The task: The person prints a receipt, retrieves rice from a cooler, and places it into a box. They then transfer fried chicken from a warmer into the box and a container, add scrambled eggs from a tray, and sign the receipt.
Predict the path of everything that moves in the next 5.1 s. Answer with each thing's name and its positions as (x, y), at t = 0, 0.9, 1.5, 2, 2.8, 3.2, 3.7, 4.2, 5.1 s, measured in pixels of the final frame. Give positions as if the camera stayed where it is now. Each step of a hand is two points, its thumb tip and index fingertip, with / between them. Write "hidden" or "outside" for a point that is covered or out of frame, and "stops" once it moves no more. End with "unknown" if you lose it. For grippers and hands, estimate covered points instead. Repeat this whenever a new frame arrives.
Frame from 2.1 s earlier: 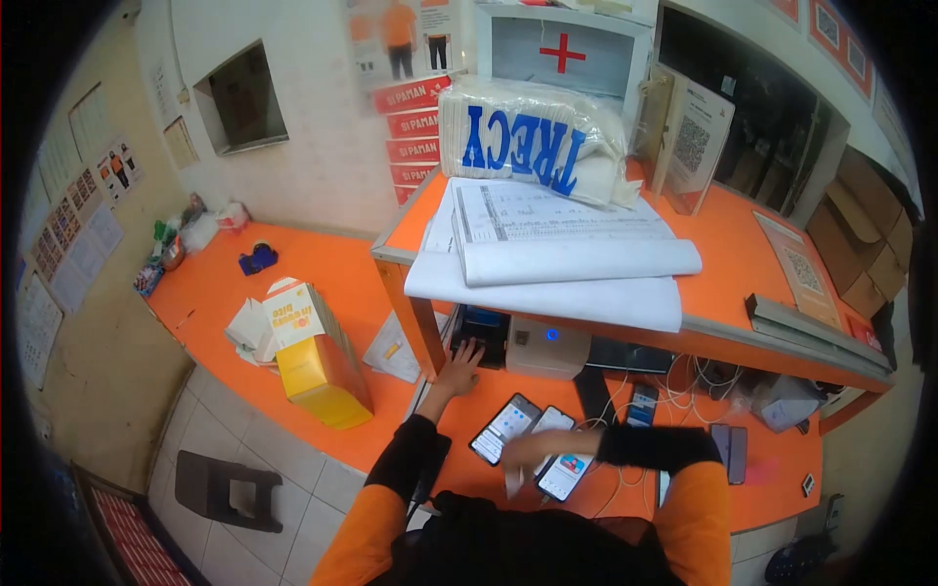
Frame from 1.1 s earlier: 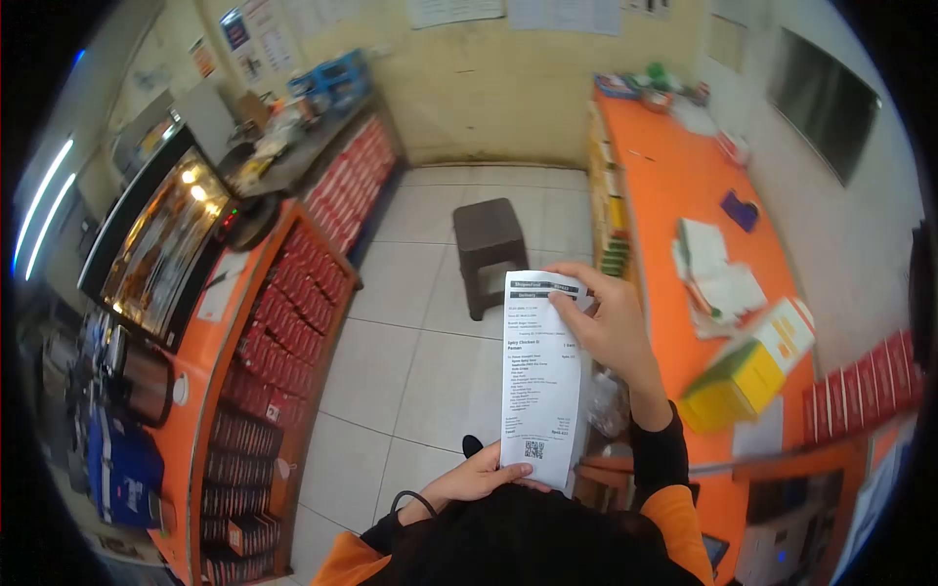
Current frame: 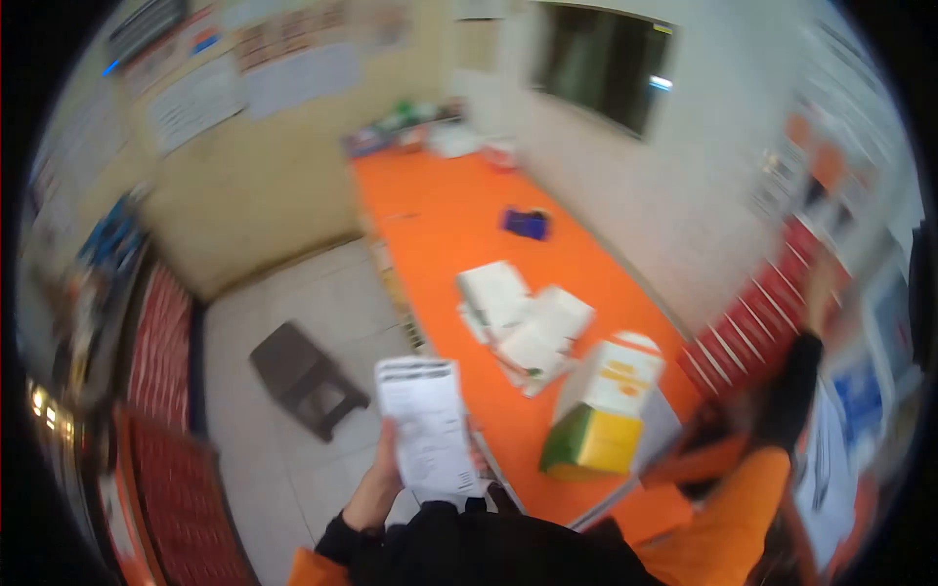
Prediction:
printed paper receipt: (428, 425) outside outside hidden hidden hidden hidden hidden (140, 578)
red and white meal box: (811, 249) (272, 525) outside outside hidden hidden hidden hidden (114, 537)
left hand: (377, 413)/(458, 407) outside/(293, 574) outside unknown
right hand: (801, 239)/(802, 237) outside unknown

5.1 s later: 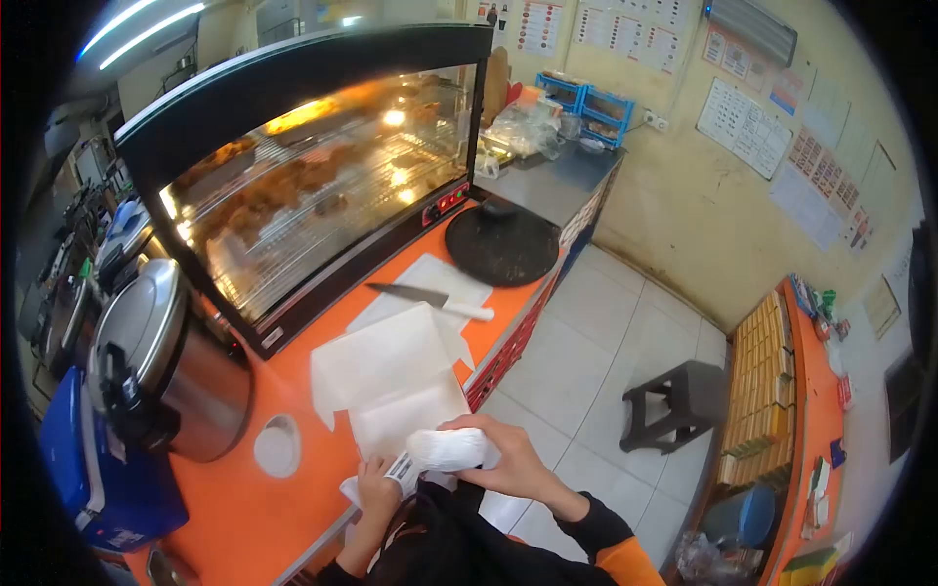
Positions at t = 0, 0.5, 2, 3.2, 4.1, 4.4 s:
printed paper receipt: (390, 475) (516, 257) (556, 271) (423, 194) (437, 246) (487, 270)
red and white meal box: (393, 384) (555, 201) (555, 180) stops
wrapped rice ball: (448, 448) (561, 212) (567, 194) (567, 194) (567, 194) hidden
fried chicken piece: hidden hidden hidden hidden (496, 153) (561, 170)
sliding glass warmer door: (410, 154) (410, 154) (410, 154) (382, 163) (360, 174) (352, 178)
left hand: (410, 475)/(406, 465) (551, 262)/(556, 256) (546, 249)/(536, 252) (439, 204)/(427, 186) (438, 249)/(441, 244) (481, 261)/(482, 266)
right hand: (454, 472)/(453, 427) (560, 231)/(565, 204) (546, 223)/(523, 232) (455, 139)/(454, 138) (507, 141)/(496, 140) (556, 170)/(557, 167)

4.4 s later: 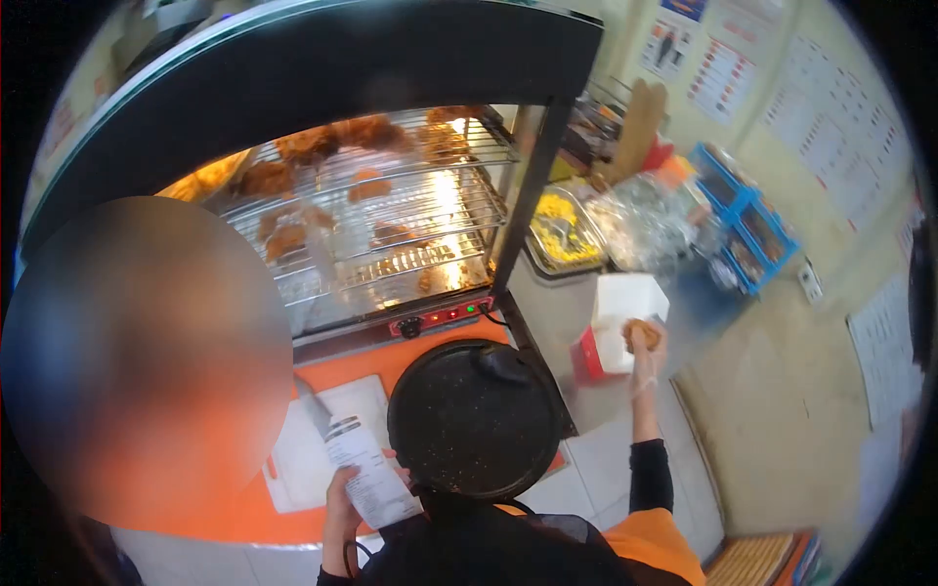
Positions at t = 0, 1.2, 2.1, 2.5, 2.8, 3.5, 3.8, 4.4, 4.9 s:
left hand: (354, 471)/(385, 452) outside unknown
right hand: (632, 332)/(639, 325) outside unknown

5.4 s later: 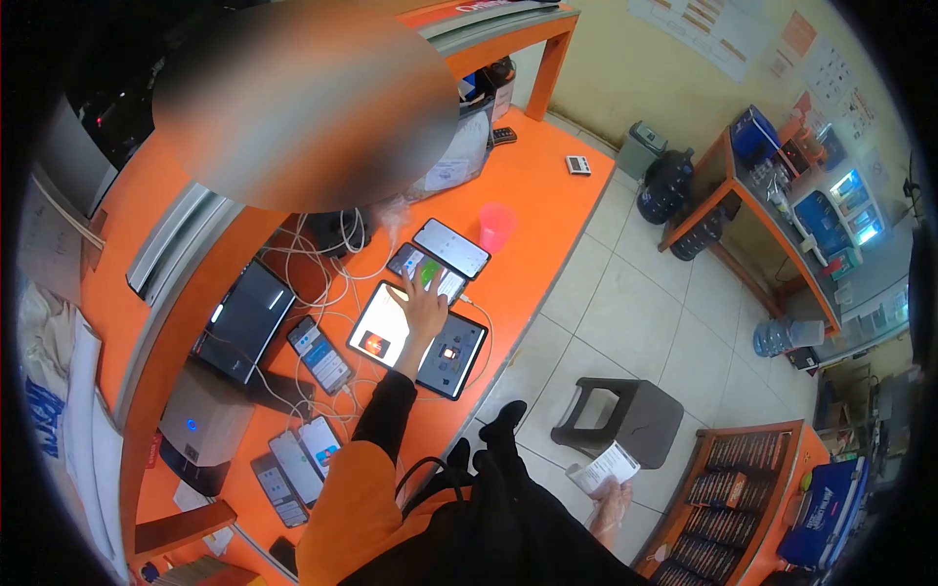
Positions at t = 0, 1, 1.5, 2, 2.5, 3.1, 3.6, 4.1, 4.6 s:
printed paper receipt: (604, 470) (639, 474) outside outside hidden hidden hidden hidden hidden
left hand: (441, 296)/(440, 270) (620, 446)/(625, 452) outside unknown
right hand: (611, 479)/(619, 465) (650, 479)/(669, 465) outside outside outside unknown

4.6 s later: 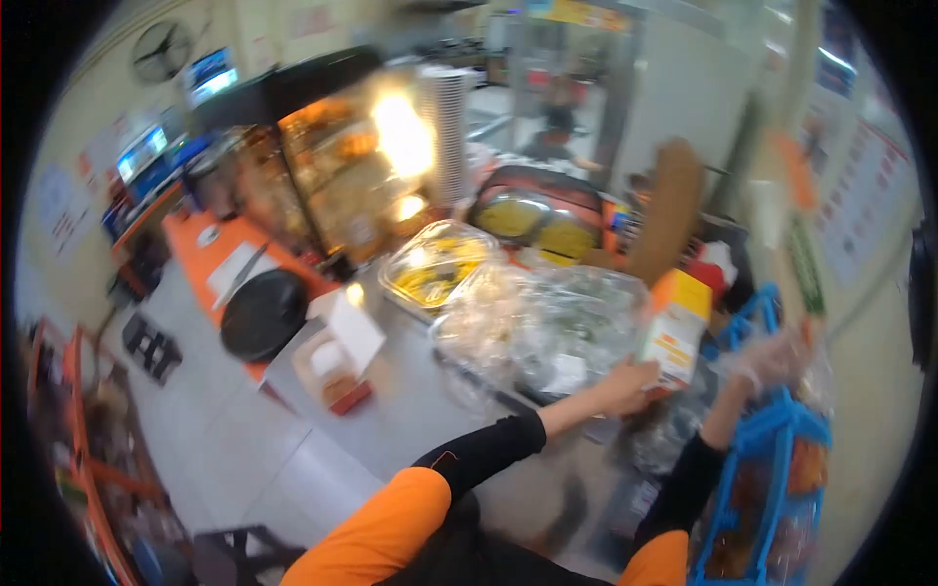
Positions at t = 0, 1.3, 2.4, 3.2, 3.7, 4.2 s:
printed paper receipt: hidden (138, 391) (104, 294) (92, 311) (95, 308) (113, 284)
orange, green and white paper container: (791, 234) hidden hidden hidden hidden (114, 229)
left hand: (652, 389)/(659, 373) (141, 393)/(137, 386) (87, 340)/(83, 339) (80, 384)/(74, 386) (78, 336)/(78, 334) (110, 277)/(118, 279)
right hand: (794, 326)/(802, 319) (197, 280)/(201, 280) (104, 292)/(107, 296) (90, 307)/(95, 312) (94, 302)/(98, 304) (112, 289)/(117, 288)

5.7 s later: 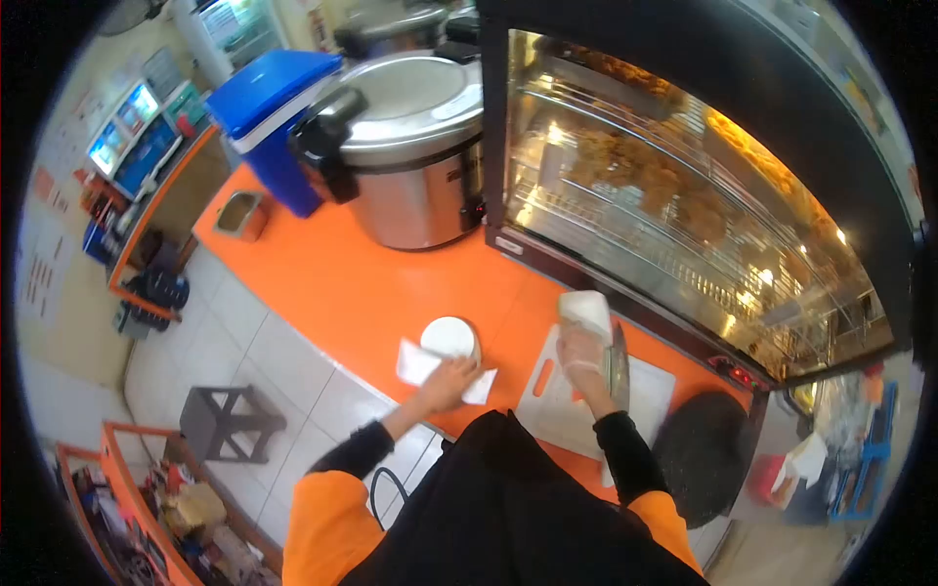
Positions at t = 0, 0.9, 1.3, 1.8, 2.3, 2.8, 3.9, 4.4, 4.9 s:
printed paper receipt: (440, 372) (414, 416) (416, 334) (506, 163) (574, 195) (680, 276) (505, 282) (422, 299) (403, 321)
orange, green and white paper container: (586, 322) (469, 322) (469, 304) stops
small white kitchen scale: (448, 343) (457, 368) (460, 348) stops
sliding glass warmer door: (601, 168) (601, 168) (601, 168) (620, 158) (697, 196) (781, 249) (768, 200) stops
left hand: (465, 394)/(486, 365) (454, 413)/(456, 387) (439, 326)/(428, 300) (509, 176)/(509, 146) (577, 211)/(589, 180) (680, 293)/(703, 250) (517, 308)/(530, 252) (437, 317)/(434, 272) (420, 335)/(415, 295)
right hand: (561, 340)/(562, 323) (486, 358)/(470, 345) (628, 224)/(609, 209) (749, 297)/(748, 290) (766, 351)/(760, 345) (759, 383)/(755, 387) (728, 116)/(731, 112) (755, 125)/(758, 124) (743, 118)/(746, 114)

